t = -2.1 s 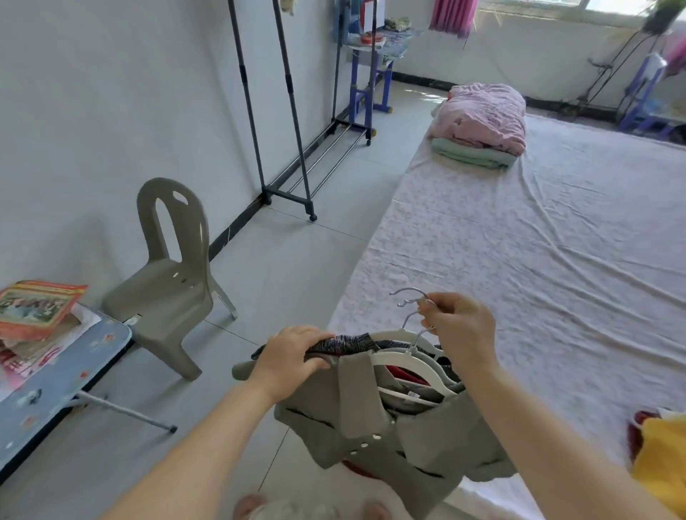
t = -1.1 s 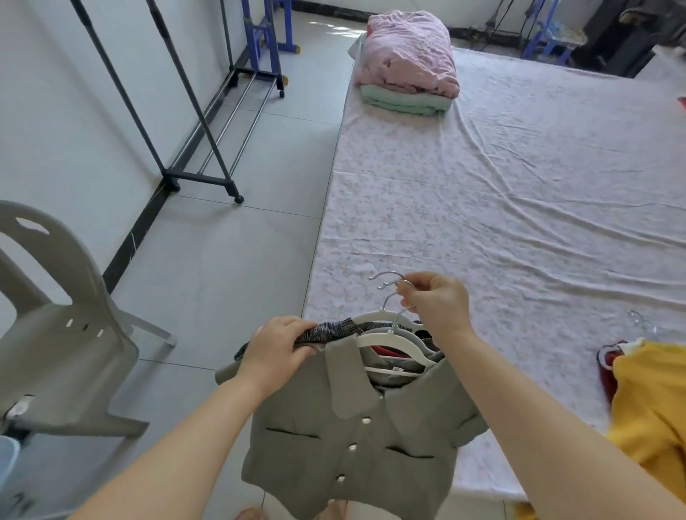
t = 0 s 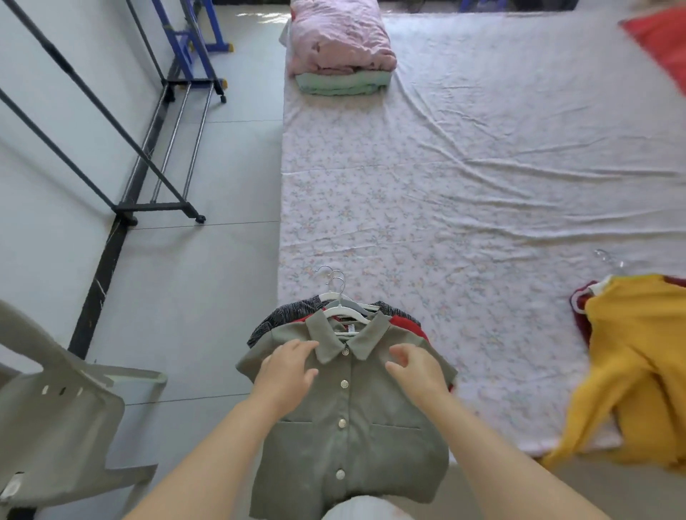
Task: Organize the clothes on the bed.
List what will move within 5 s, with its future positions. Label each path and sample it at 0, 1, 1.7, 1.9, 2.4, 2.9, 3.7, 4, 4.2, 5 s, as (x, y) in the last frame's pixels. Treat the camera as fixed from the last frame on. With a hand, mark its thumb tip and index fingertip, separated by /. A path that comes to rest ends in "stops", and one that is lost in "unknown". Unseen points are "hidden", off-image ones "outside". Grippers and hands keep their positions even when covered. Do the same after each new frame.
left hand: (316, 364)/(316, 336) outside outside outside outside outside outside outside outside outside
right hand: (388, 361)/(389, 345) outside outside outside outside outside outside outside outside outside

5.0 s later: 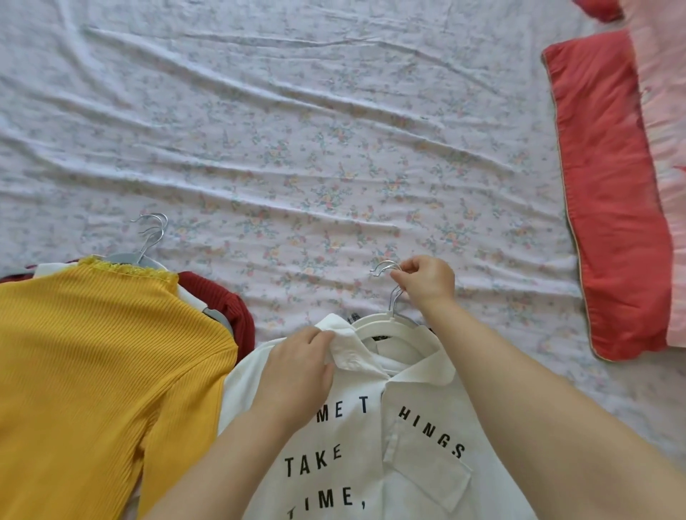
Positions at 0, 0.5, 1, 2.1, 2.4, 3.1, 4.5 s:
bunch of hangered clothes with white lettered shirt: (370, 440) (368, 439) (379, 457) hidden hidden hidden hidden
left hand: (330, 354)/(335, 324) (328, 349)/(315, 307) (333, 354)/(331, 329) unknown
right hand: (390, 270)/(395, 274) (403, 282)/(399, 278) (434, 289)/(430, 283) unknown

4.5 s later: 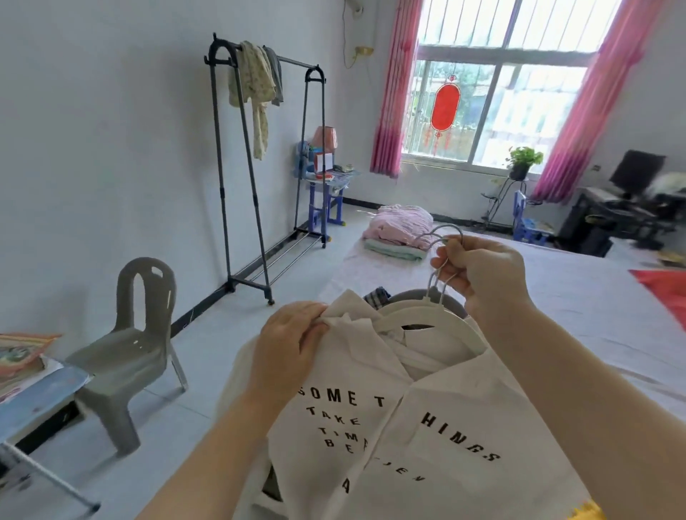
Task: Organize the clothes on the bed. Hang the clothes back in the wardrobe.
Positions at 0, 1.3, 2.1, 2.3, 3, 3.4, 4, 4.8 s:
olive green button shirt on hanger: (274, 405) (274, 405) (274, 405) (274, 405) (274, 405) (285, 414) (281, 389) (178, 350)
bunch of hangered clothes with white lettered shirt: (402, 434) (427, 402) (415, 428) (415, 428) (415, 428) (415, 428) (415, 428) hidden
left hand: (320, 323)/(322, 307) (399, 326)/(399, 321) (392, 349)/(388, 340) (373, 344)/(370, 335) (290, 345)/(293, 336) (294, 353)/(297, 344) (298, 330)/(299, 319) (119, 294)/(109, 286)
right hand: (445, 245)/(443, 241) (450, 305)/(448, 304) (431, 366)/(432, 365) (416, 364)/(416, 361) (325, 355)/(328, 354) (325, 362)/(330, 359) (314, 349)/(312, 346) (161, 289)/(143, 276)

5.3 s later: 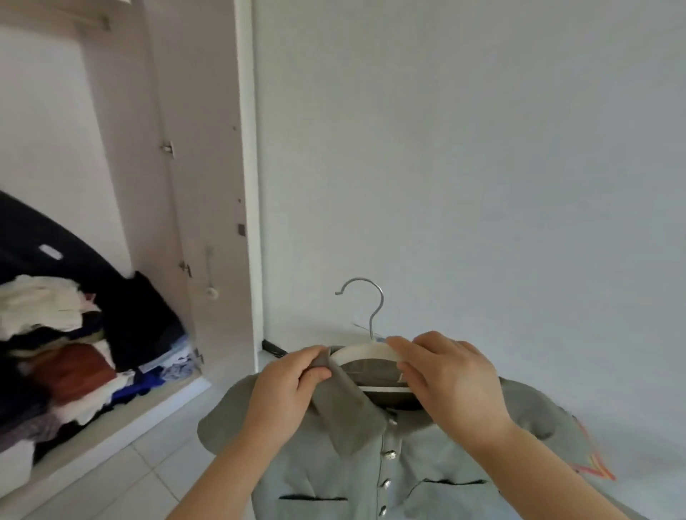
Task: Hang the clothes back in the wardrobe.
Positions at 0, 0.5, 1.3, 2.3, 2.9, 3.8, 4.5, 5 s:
olive green button shirt on hanger: (386, 461) (211, 343) (103, 223) (97, 140) (99, 104) (108, 98) (104, 124) hidden
left hand: (326, 371)/(329, 350) (168, 268)/(171, 251) (46, 164)/(51, 149) (56, 99)/(51, 82) (23, 66)/(15, 46) (36, 69)/(27, 49) (16, 150)/(5, 133) outside
right hand: (414, 372)/(398, 350) (221, 273)/(207, 250) (116, 173)/(101, 153) (105, 104)/(97, 92) (101, 52)/(100, 49) (112, 57)/(109, 55) (56, 159)/(47, 147) (4, 262)/outside

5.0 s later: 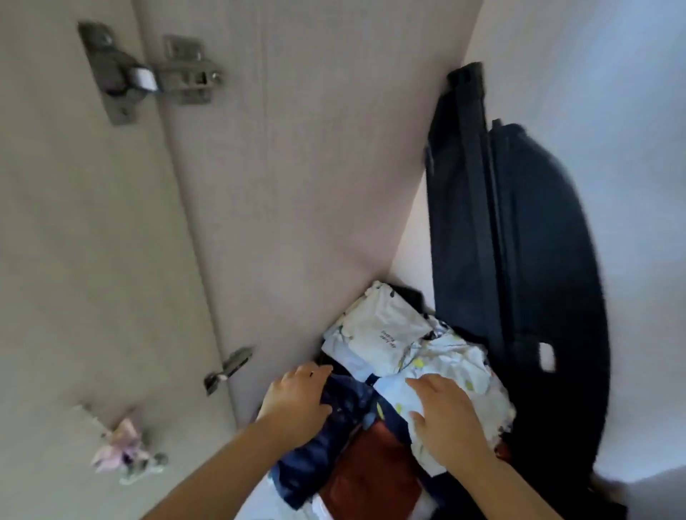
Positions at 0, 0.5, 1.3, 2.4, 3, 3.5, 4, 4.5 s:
left hand: (332, 396)/(333, 354) outside unknown
right hand: (405, 400)/(399, 366) outside unknown

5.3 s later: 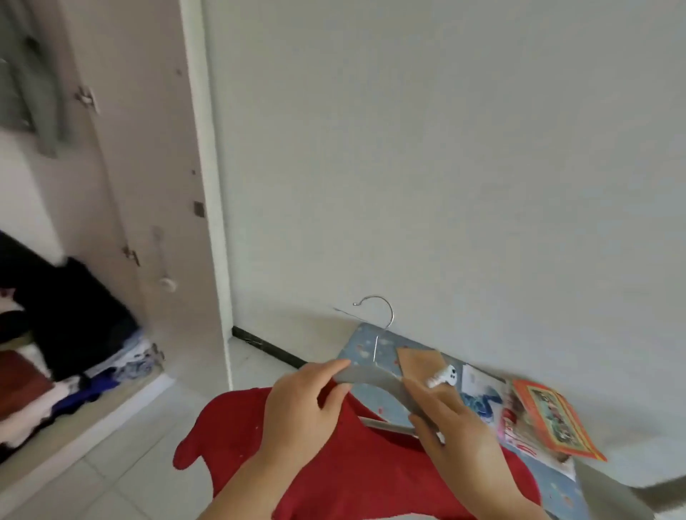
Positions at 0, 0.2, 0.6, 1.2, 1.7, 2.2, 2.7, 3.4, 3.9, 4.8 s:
red T-shirt on hanger: (359, 472) (278, 404) (173, 314) (70, 202) (23, 132) outside outside outside outside hidden
left hand: (347, 392)/(348, 364) (244, 327)/(243, 303) (104, 242)/(100, 212) outside outside outside outside outside outside outside
right hand: (408, 428)/(399, 383) (309, 346)/(299, 313) (183, 248)/(165, 221) (62, 126)/(43, 104) (8, 55)/outside outside outside outside outside outside

